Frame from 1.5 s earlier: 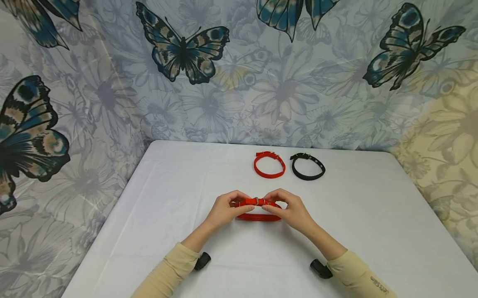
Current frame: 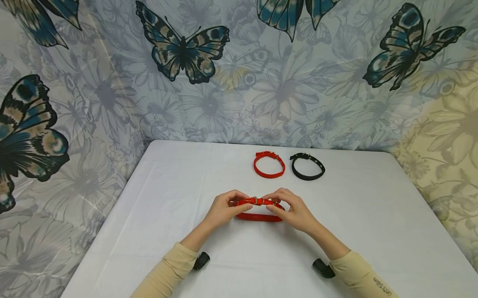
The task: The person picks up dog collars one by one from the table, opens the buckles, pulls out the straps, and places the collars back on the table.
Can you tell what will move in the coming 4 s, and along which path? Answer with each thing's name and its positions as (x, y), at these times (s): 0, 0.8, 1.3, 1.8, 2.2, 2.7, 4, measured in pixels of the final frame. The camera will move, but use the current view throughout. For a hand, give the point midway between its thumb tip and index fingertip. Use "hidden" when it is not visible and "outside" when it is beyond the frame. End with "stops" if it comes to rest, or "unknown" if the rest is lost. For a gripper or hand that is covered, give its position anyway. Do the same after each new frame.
left hand: (257, 204) (258, 204) (258, 204) (257, 205) (256, 205) (256, 205) (247, 201)
right hand: (272, 205) (270, 204) (272, 205) (275, 205) (274, 206) (276, 206) (292, 198)

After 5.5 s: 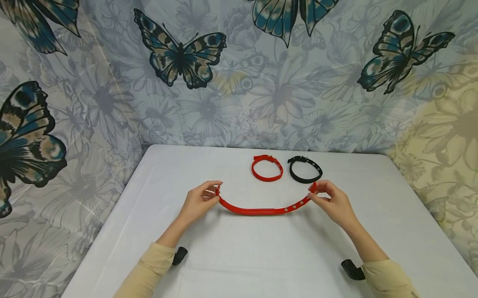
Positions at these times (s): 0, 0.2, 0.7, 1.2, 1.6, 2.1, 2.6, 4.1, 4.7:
red dog collar: (264, 212) (263, 207) (267, 196) (268, 191) stops
left hand: (226, 191) (226, 189) (227, 187) (227, 184) (229, 184) (224, 186) (220, 187) (222, 186) (216, 192)
right hand: (318, 192) (321, 189) (327, 184) (329, 183) (331, 184) (330, 191) (331, 197) stops

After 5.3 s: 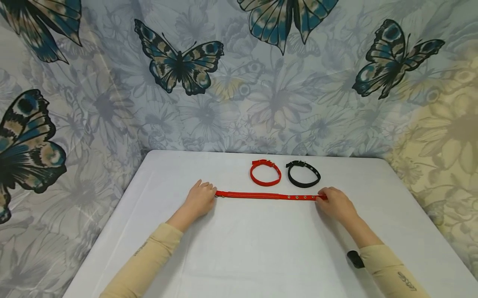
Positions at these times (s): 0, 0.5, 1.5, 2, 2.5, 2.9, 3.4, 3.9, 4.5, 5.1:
red dog collar: (265, 173) (265, 173) (265, 173) (266, 174) (265, 173) (264, 174) (260, 187) (256, 205) (255, 213) (255, 214)
left hand: (220, 195) (243, 184) (257, 175) (258, 176) (258, 175) (259, 181) (254, 196) (248, 215) (246, 224) (246, 225)
right hand: (326, 198) (306, 190) (290, 179) (289, 177) (286, 178) (284, 182) (278, 197) (274, 214) (274, 223) (275, 222)

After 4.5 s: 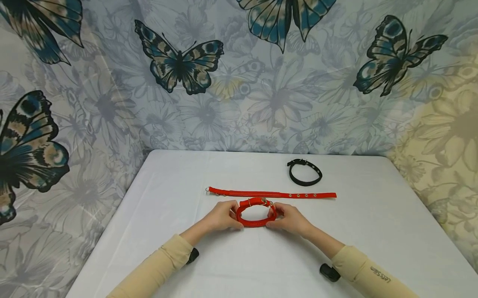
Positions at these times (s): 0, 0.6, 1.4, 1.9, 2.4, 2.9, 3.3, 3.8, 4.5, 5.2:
left hand: (247, 223) (247, 223) (246, 220) (246, 220) (246, 220) (247, 216) (247, 217) (247, 218) (248, 212) (247, 212)

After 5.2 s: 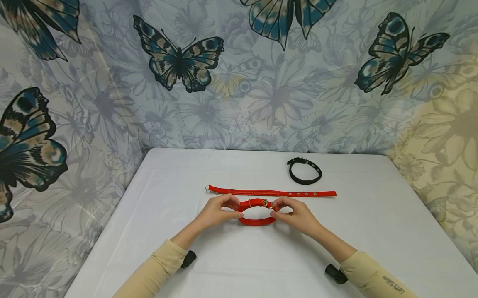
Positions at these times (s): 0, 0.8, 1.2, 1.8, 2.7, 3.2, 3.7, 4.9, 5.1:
left hand: (247, 211) (248, 210) (252, 207) (252, 208) (256, 208) (260, 208) stops
right hand: (278, 213) (278, 210) (278, 211) (277, 208) (277, 210) (277, 209) (274, 207) (271, 210) (269, 210)

